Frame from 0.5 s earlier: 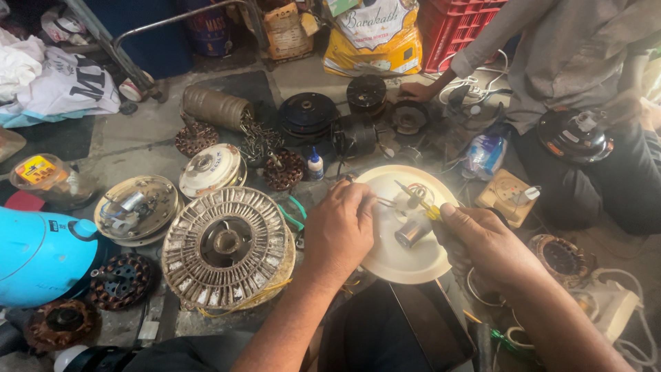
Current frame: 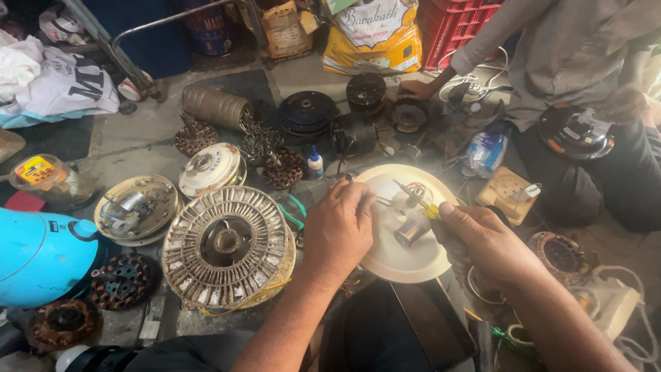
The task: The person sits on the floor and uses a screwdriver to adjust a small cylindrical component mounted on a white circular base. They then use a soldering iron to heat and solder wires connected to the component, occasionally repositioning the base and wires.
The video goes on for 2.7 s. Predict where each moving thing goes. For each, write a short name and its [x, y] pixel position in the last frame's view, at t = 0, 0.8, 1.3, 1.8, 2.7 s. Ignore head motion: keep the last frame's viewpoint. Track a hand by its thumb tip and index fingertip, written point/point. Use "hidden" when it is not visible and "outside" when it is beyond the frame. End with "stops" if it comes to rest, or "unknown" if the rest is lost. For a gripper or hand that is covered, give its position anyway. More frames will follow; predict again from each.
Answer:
white circular fan base with capacitor: [405, 223] [394, 216] [392, 212] [418, 207] [460, 210]
yellow-handled screwdriver: [427, 208] [426, 200] [427, 195] [474, 189] [529, 189]
yellow test lead wires: [380, 200] [277, 200] [281, 200] [292, 194] [343, 172]
left hand: [370, 199]/[366, 194] [272, 207]/[281, 211] [285, 208]/[287, 209] [287, 209]/[284, 204] [357, 193]/[347, 180]
right hand: [447, 205]/[442, 238] [447, 201]/[433, 226] [447, 192]/[432, 219] [496, 183]/[491, 208] [560, 185]/[530, 207]

